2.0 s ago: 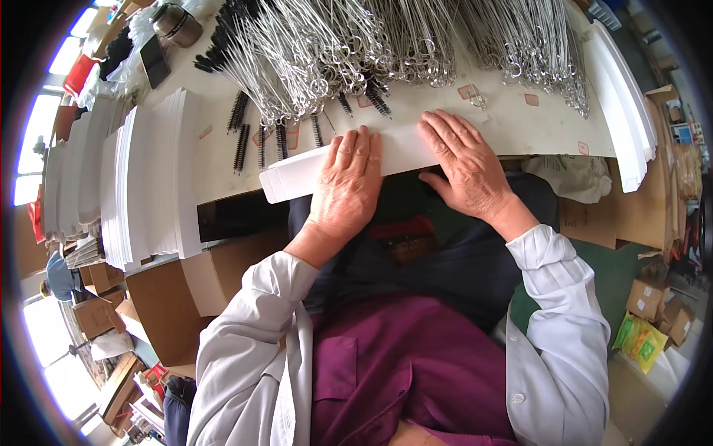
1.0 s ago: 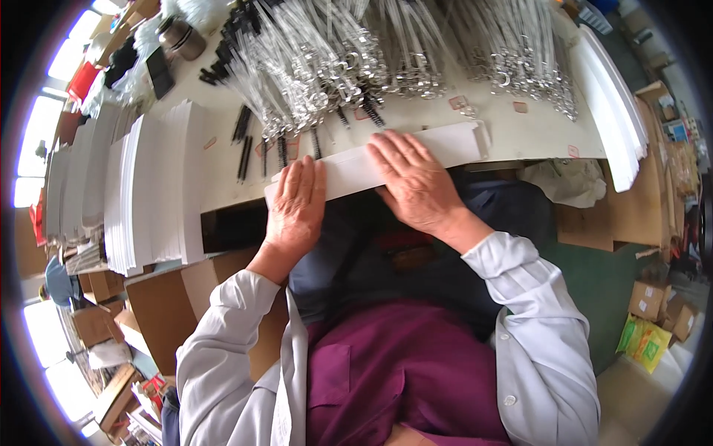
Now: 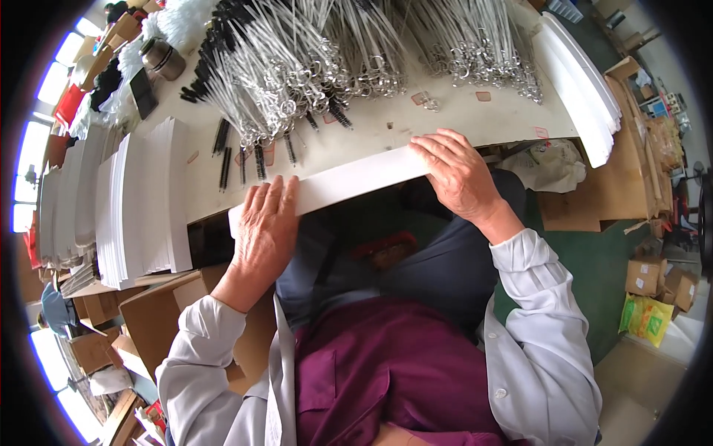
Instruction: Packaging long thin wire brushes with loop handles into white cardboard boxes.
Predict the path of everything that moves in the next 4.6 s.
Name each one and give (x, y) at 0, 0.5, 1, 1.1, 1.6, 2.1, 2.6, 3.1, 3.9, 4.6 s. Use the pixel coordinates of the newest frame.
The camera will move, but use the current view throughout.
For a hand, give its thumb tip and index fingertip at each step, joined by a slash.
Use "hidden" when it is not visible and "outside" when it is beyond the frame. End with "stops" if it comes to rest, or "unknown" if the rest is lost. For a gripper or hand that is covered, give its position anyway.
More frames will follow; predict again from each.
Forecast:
long white cardboard box: (348, 180) (338, 211) (354, 219) (357, 221) (359, 235) (361, 238) (360, 243) stops
left hand: (290, 214)/(292, 175) (355, 230)/(336, 198) (369, 237)/(349, 192) (373, 239)/(353, 193) (372, 247)/(362, 208) (376, 248)/(363, 214) (374, 246)/(355, 217) (378, 250)/(360, 225) (375, 253)/(358, 224) (373, 253)/(358, 222)
right hand: (424, 167)/(412, 144) (383, 202)/(380, 171) (378, 214)/(378, 206) (380, 215)/(376, 213) (373, 231)/(374, 229) (371, 235)/(372, 218) (364, 227)/(364, 220) (374, 221)/(378, 227) (370, 228)/(375, 232) (379, 228)/(373, 226)

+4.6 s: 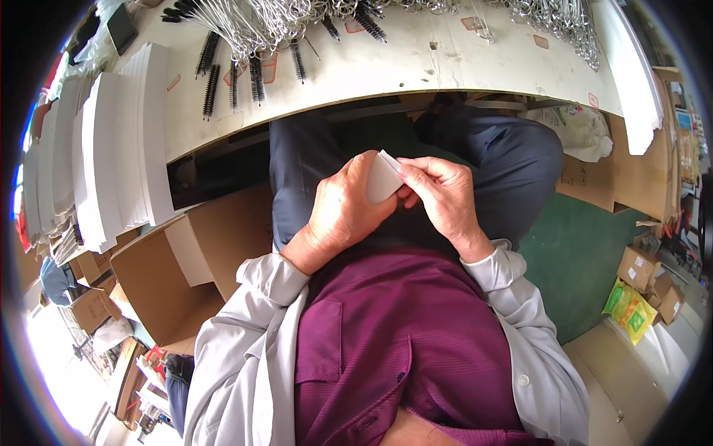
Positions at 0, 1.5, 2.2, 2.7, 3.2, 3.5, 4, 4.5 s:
long white cardboard box: (381, 182) (377, 188) (373, 188) (338, 175) (185, 104) (184, 109) (183, 100) (181, 105)
set of black-bristled wire brushes: (475, 9) (475, 9) (475, 9) (475, 9) (475, 9) (475, 9) outside outside
left hand: (391, 192)/(377, 154) (386, 198)/(372, 160) (387, 194)/(371, 159) (341, 199)/(326, 157) (211, 104)/(176, 105) (198, 89)/(170, 108) (216, 91)/(180, 90) (355, 112)/(332, 87)
right hand: (404, 165)/(394, 162) (398, 179)/(389, 175) (379, 192)/(378, 156) (437, 128)/(433, 102) (472, 91)/(468, 79) (494, 62)/(498, 53) (462, 12)/(468, 9) (465, 31)/(464, 40)

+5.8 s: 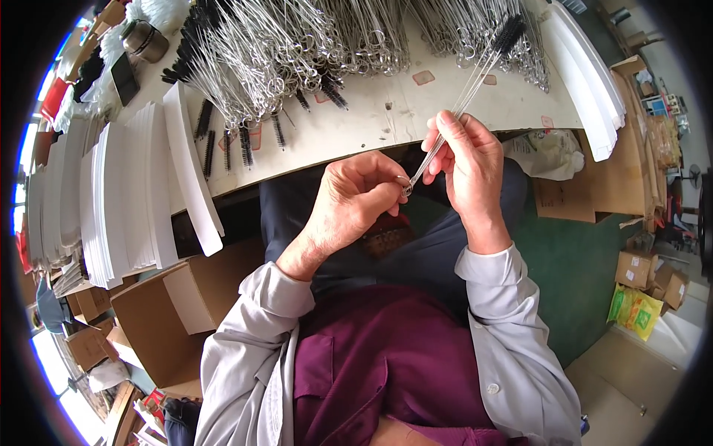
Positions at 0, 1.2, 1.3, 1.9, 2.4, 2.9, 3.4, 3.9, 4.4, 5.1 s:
set of black-bristled wire brushes: (462, 103) (524, 70) (518, 63) (499, 50) (505, 49) (502, 47) (503, 47) (505, 49) (492, 58) (456, 45)
set of white-bristled wire brushes: hidden hidden hidden hidden hidden (422, 5) (427, 13) (437, 67) (454, 96) (461, 173)
left hand: (397, 187)/(404, 183) (434, 197)/(435, 205) (427, 176)/(427, 182) (433, 63)/(419, 55) (432, 52)/(423, 51) (433, 56)/(425, 55) (434, 56)/(427, 56) (453, 121)/(449, 119) (447, 191)/(458, 192) (440, 277)/(457, 277)
right hand: (450, 113)/(433, 128) (496, 102)/(474, 99) (497, 91)/(476, 88) (476, 82)/(462, 82) (477, 83)/(464, 82) (475, 83)/(461, 83) (474, 82)/(461, 84) (476, 83)/(463, 84) (470, 76)/(455, 79) (445, 49)/(431, 56)

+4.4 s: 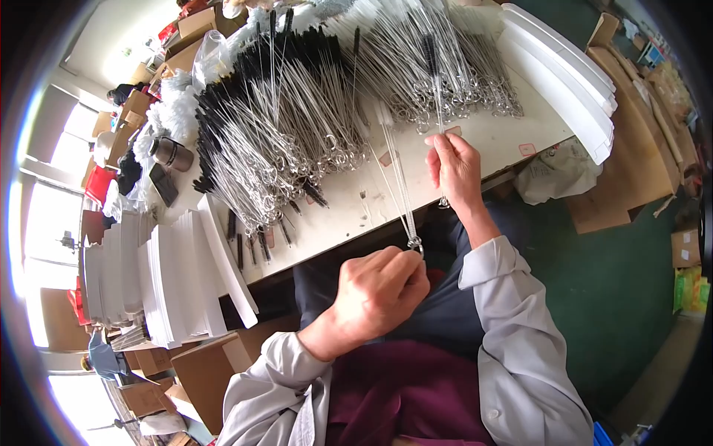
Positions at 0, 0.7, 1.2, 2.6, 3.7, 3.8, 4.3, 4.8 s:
long white cardboard box: (221, 262) (221, 262) (221, 262) (221, 262) (218, 268) (207, 269) (202, 246) (207, 247)
set of black-bristled wire brushes: (439, 116) (411, 113) (360, 118) (353, 244) (374, 258) (368, 263) (340, 296) (346, 291)
set of white-bristled wire brushes: (398, 178) (395, 256) (281, 276) (349, 246) (373, 262) (368, 267) (344, 303) (349, 297)
left hand: (412, 264)/(415, 265) (393, 341)/(395, 343) (172, 250)/(193, 249) (271, 218)/(268, 215) (226, 281)/(232, 286) (219, 283)/(225, 274) (216, 246)/(218, 226) (224, 247)/(234, 228)
right hand: (436, 137)/(425, 144) (408, 117)/(400, 128) (374, 134)/(365, 153) (377, 264)/(367, 268) (390, 271)/(389, 267) (389, 278)/(387, 272) (377, 313)/(377, 312) (381, 303)/(382, 301)

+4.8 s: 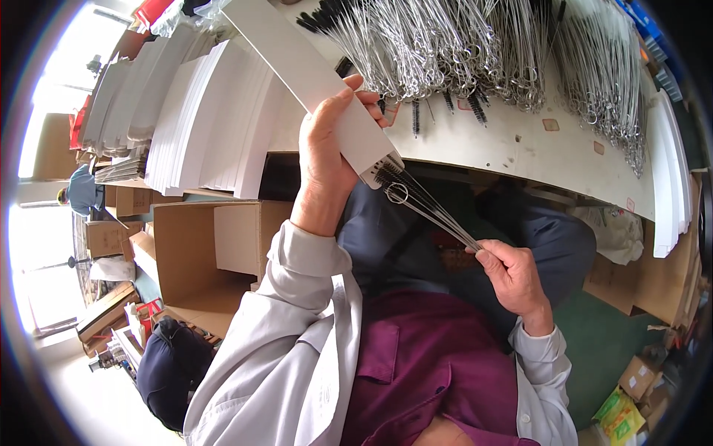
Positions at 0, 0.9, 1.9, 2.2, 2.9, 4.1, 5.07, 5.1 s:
long white cardboard box: (312, 80) (390, 134) (438, 245) (442, 241) (438, 233) (439, 236) (452, 233) (451, 232)
set of black-bristled wire brushes: (443, 219) hidden (486, 244) (498, 236) (483, 225) (486, 216) hidden hidden
set of white-bristled wire brushes: (443, 226) hidden (489, 247) (507, 238) (492, 225) (492, 212) hidden hidden
left hand: (343, 91)/(358, 79) (408, 146)/(431, 149) (434, 251)/(450, 223) (441, 248)/(446, 218) (443, 243)/(441, 211) (448, 248)/(442, 220) stops
right hand: (480, 251)/(473, 248) (456, 214)/(452, 203) (500, 237)/(505, 222) (527, 200)/(527, 209) (509, 217)/(507, 201) (486, 218)/(496, 215) (468, 239)/(479, 215) (471, 236)/(482, 214)

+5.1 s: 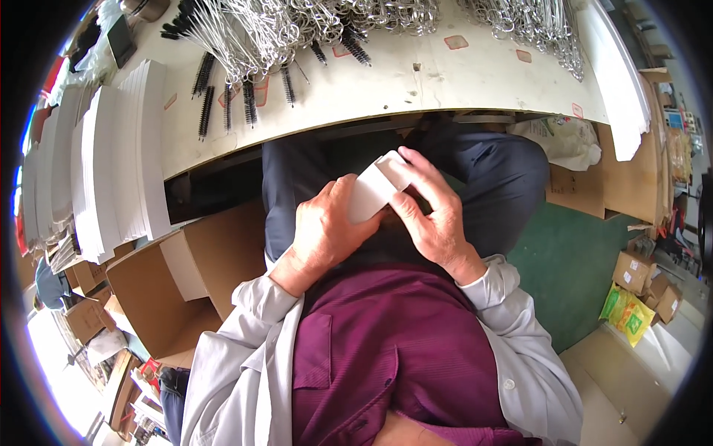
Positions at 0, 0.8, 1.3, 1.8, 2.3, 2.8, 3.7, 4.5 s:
long white cardboard box: (354, 203) (369, 191) (374, 195) (371, 197) (376, 199) (375, 200) (366, 191) (107, 167)
left hand: (375, 214)/(357, 179) (393, 205)/(379, 152) (391, 209)/(384, 169) (385, 208)/(366, 163) (390, 208)/(371, 178) (386, 210)/(370, 177) (377, 207)/(360, 170) (117, 156)/(109, 156)
right hand: (392, 193)/(398, 164) (413, 180)/(401, 166) (401, 182)/(395, 172) (383, 184)/(383, 181) (388, 178)/(389, 182) (389, 179)/(392, 188) (384, 183)/(381, 156) (399, 87)/(399, 83)

